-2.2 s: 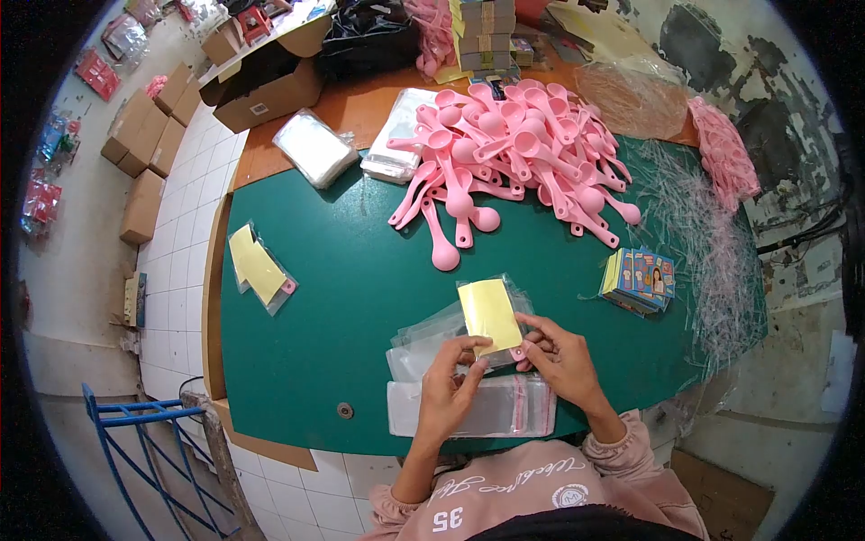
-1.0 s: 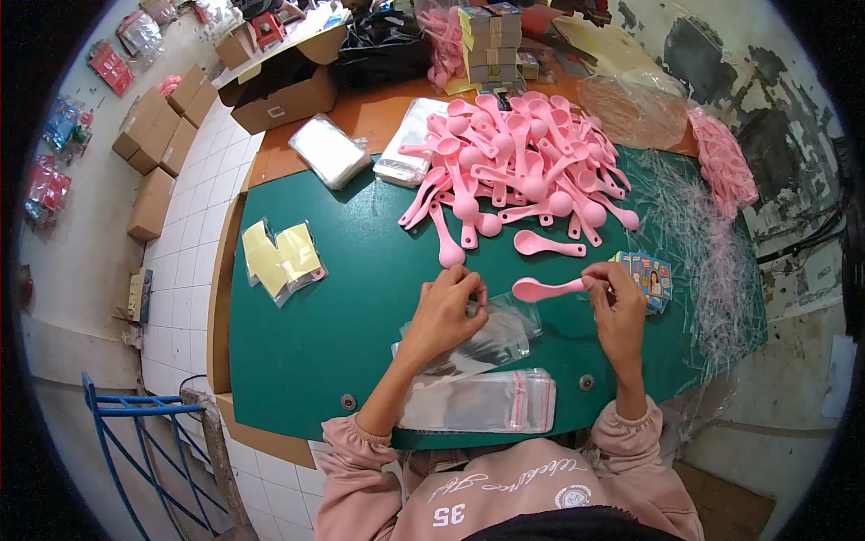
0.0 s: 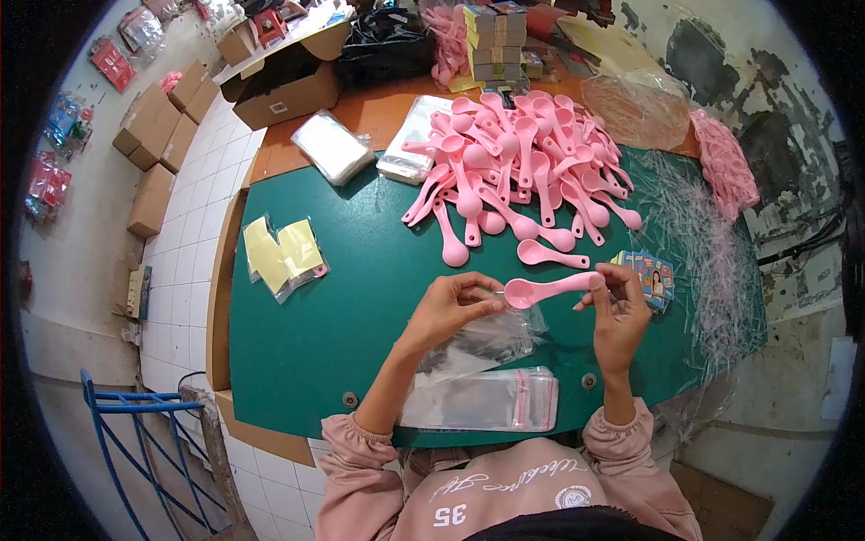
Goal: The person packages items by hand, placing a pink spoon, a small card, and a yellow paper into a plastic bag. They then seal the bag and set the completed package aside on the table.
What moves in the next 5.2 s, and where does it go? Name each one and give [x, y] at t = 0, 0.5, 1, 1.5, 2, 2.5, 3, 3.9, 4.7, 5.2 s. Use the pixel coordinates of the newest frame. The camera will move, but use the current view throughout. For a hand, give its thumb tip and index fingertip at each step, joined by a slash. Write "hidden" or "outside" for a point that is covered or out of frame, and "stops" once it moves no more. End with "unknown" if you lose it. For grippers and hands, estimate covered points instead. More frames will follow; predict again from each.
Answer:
pink plastic spoon: [550, 288] [541, 289] [530, 300] [541, 279] [530, 290] [547, 274] [558, 277] [477, 324] [488, 326] [478, 333]
clear plastic bag: [481, 331] [484, 330] [483, 339] [471, 321] [479, 333] [486, 328] [482, 323] [492, 317] [498, 320] [494, 324]
picture card with yellow back: hidden hidden hidden hidden hidden hidden hidden [657, 281] [612, 262] [572, 293]
left hand: [499, 303]/[500, 293] [493, 294]/[497, 280] [506, 312]/[515, 293] [489, 284]/[495, 275] [499, 292]/[505, 284] [504, 292]/[513, 273] [501, 294]/[501, 280] [514, 272]/[524, 283] [519, 286]/[535, 287] [518, 289]/[528, 298]
right hand: [596, 278]/[597, 267] [588, 278]/[589, 268] [568, 270]/[569, 261] [587, 259]/[590, 253] [568, 264]/[573, 254] [589, 259]/[594, 250] [613, 263]/[617, 255] [561, 341]/[540, 291] [637, 264]/[640, 251] [609, 282]/[613, 265]

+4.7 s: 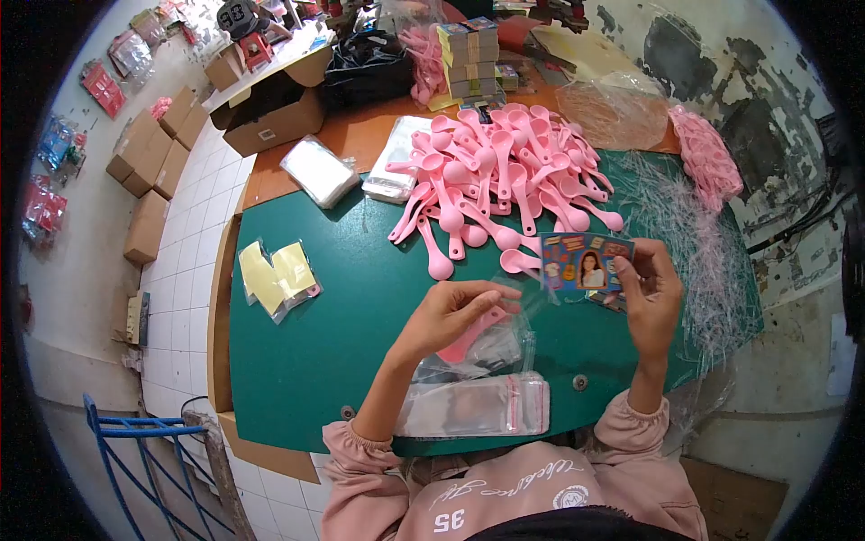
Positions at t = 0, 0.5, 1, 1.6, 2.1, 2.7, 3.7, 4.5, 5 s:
pink plastic spoon: [472, 334] [462, 342] [480, 348] [473, 320] [475, 321] [478, 296] [470, 321] [471, 332] [471, 339]
clear plastic bag: [481, 327] [477, 333] [479, 339] [484, 310] [475, 311] [479, 290] [457, 300] [453, 309] [456, 313]
picture card with yellow back: [587, 264] [548, 296] [490, 327] [475, 302] [466, 305] [476, 282] [453, 294] [450, 304] [453, 307]
left hand: [499, 294]/[516, 293] [498, 297]/[511, 305] [505, 320]/[494, 266] [442, 311]/[447, 280] [443, 314]/[447, 289] [424, 284]/[419, 264] [452, 344]/[455, 313] [456, 346]/[449, 307] [451, 339]/[455, 315]
right hand: [613, 263]/[615, 251] [586, 283]/[588, 266] [506, 327]/[494, 303] [510, 311]/[504, 301] [504, 306]/[507, 304] [511, 289]/[506, 287] [473, 363]/[470, 353] [466, 376]/[468, 363] [486, 387]/[492, 375]

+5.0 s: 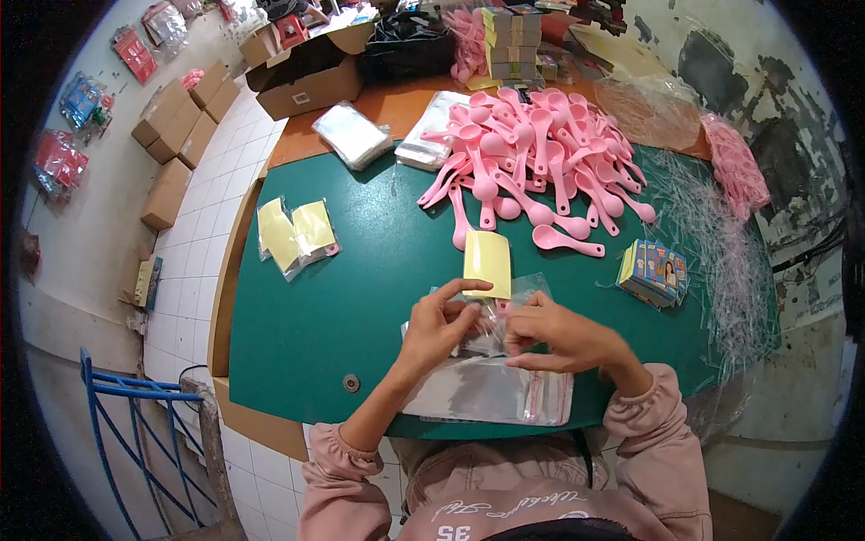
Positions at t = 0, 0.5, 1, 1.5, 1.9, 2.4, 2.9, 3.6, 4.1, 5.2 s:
pink plastic spoon: [501, 304] [507, 294] [520, 289] [517, 291] [517, 292] [515, 298] [515, 298] [384, 234] stops
clear plastic bag: [488, 273] [490, 270] [499, 266] [497, 266] [497, 266] [494, 267] [494, 266] [360, 227] stops
picture card with yellow back: [487, 264] [491, 258] [498, 257] [497, 258] [495, 260] [492, 263] [493, 264] [356, 223] stops
left hand: [476, 309]/[483, 283] [483, 306]/[491, 288] [475, 308]/[473, 287] [490, 330]/[485, 313] [492, 334]/[482, 312] [484, 307]/[476, 301] [481, 305]/[469, 299] [408, 264]/[402, 242] [518, 309]/[523, 289] [507, 278]/[501, 260]
right hand: [512, 361]/[519, 348] [540, 308]/[540, 254] [526, 305]/[528, 292] [524, 310]/[527, 298] [525, 308]/[527, 298] [522, 298]/[525, 297] [524, 287]/[529, 281] [597, 261]/[591, 248] [601, 235]/[602, 224] [597, 247]/[610, 231]

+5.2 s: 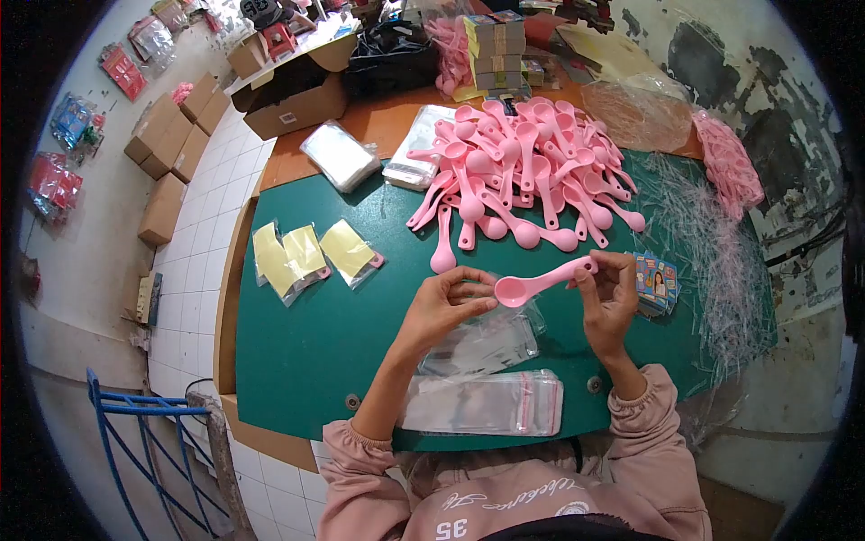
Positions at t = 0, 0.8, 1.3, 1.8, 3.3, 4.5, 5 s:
pink plastic spoon: [543, 281] [522, 302] [474, 336] [465, 331] [480, 341] [498, 336] [499, 341]
picture card with yellow back: hidden [661, 283] [661, 283] [665, 275] [547, 315] [470, 308] [470, 314]
left hand: [493, 302]/[488, 283] [502, 303]/[503, 286] [493, 287]/[514, 294] [479, 274]/[501, 279] [503, 300]/[517, 300] [473, 384]/[451, 344] [465, 385]/[446, 347]
right hand: [580, 271]/[594, 254] [548, 286]/[559, 266] [601, 294]/[588, 264] [680, 275]/[688, 271] [576, 296]/[576, 283] [507, 394]/[498, 367] [486, 400]/[488, 386]

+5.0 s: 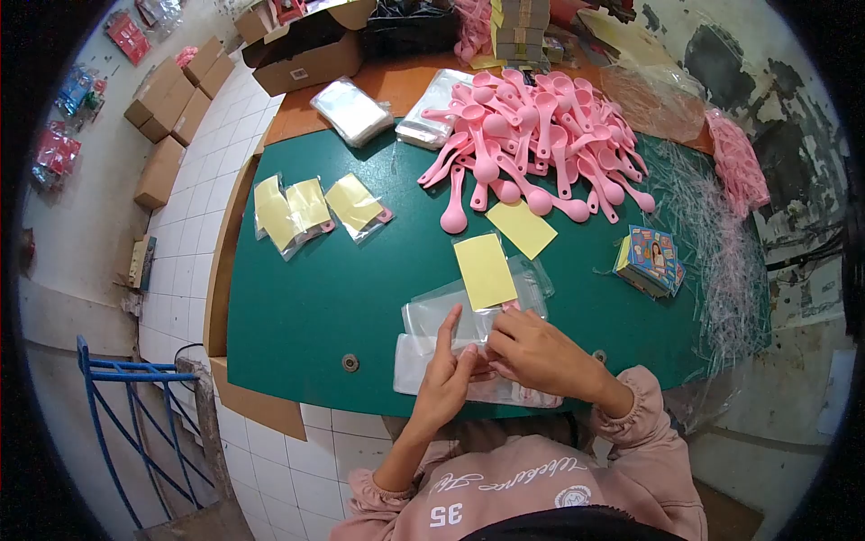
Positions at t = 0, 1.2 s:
pink plastic spoon: [510, 304] [518, 330]
clear plastic bag: [489, 291] [496, 314]
picture card with yellow back: [485, 270] [492, 299]
left hand: [473, 348]/[454, 308] [480, 364]/[494, 357]
right hand: [494, 365]/[497, 350] [520, 351]/[523, 335]

